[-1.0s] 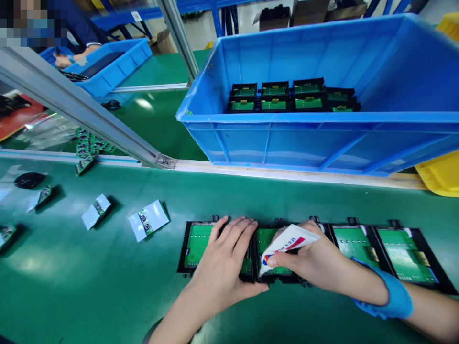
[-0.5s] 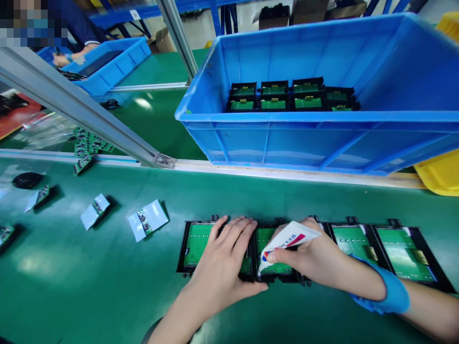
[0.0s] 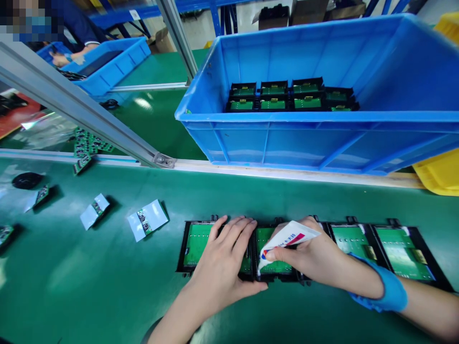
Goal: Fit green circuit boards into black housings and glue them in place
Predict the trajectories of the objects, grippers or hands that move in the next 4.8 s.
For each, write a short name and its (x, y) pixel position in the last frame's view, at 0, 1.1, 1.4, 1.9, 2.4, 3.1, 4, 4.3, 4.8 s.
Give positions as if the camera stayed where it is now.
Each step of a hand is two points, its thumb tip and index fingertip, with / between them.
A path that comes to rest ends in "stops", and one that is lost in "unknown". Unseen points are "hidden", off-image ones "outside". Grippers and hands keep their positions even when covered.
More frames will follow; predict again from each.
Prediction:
white glue tube: (288, 240) (406, 222) outside outside (412, 267) (312, 280) (309, 275) (307, 277) (309, 279)
left hand: (270, 284)/(259, 225) (261, 276)/(259, 225) (265, 285)/(258, 218) (260, 285)/(251, 225) (277, 301)/(272, 225) (281, 302)/(267, 228) (281, 299)/(267, 228) stops
right hand: (265, 251)/(271, 255) (400, 222)/(384, 228) outside outside (366, 254)/(354, 249) (320, 285)/(292, 252) (316, 284)/(294, 254) (312, 308)/(294, 257) (313, 304)/(296, 256)

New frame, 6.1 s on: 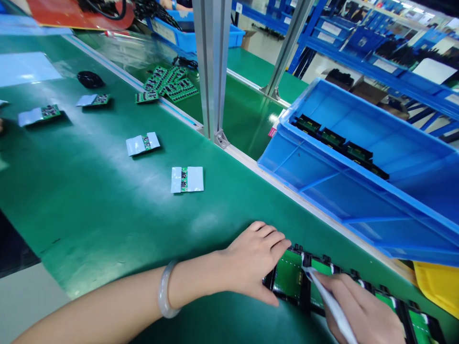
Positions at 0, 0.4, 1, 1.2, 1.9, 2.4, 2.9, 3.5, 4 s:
white glue tube: (334, 308) (418, 295) (328, 282) (320, 283) (316, 282) (317, 280) (319, 279) (328, 310) (347, 259)
left hand: (283, 307)/(292, 243) (282, 305)/(292, 244) (274, 308)/(292, 245) (276, 306)/(292, 244) (281, 307)/(295, 245) (281, 307)/(295, 246) (282, 307)/(296, 246) (279, 300)/(295, 246) (253, 304)/(278, 224)
right hand: (329, 295)/(312, 278) (387, 282)/(379, 269) (300, 281)/(295, 277) (292, 280)/(289, 279) (290, 280)/(294, 286) (294, 276)/(294, 280) (294, 273)/(294, 278) (308, 297)/(301, 305) (325, 254)/(314, 258)

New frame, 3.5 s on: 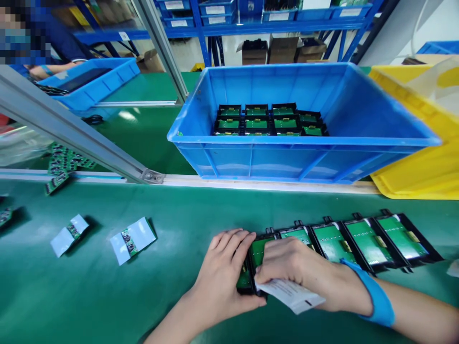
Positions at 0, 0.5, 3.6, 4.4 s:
white glue tube: (288, 293) (291, 228) (236, 278) (241, 253)
left hand: (266, 298)/(258, 237) (237, 325)/(227, 232) (234, 306)/(220, 245) (231, 321)/(220, 242)
right hand: (264, 295)/(265, 304) (268, 239)/(271, 243) (225, 283)/(225, 269) (222, 285)/(220, 272)

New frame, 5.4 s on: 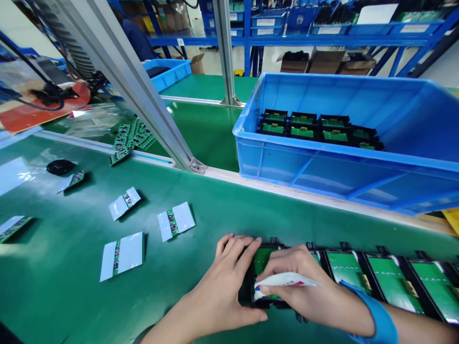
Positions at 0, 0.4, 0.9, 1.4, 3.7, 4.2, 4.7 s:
white glue tube: (285, 281) (286, 281) (287, 278) (287, 277) hidden outside outside

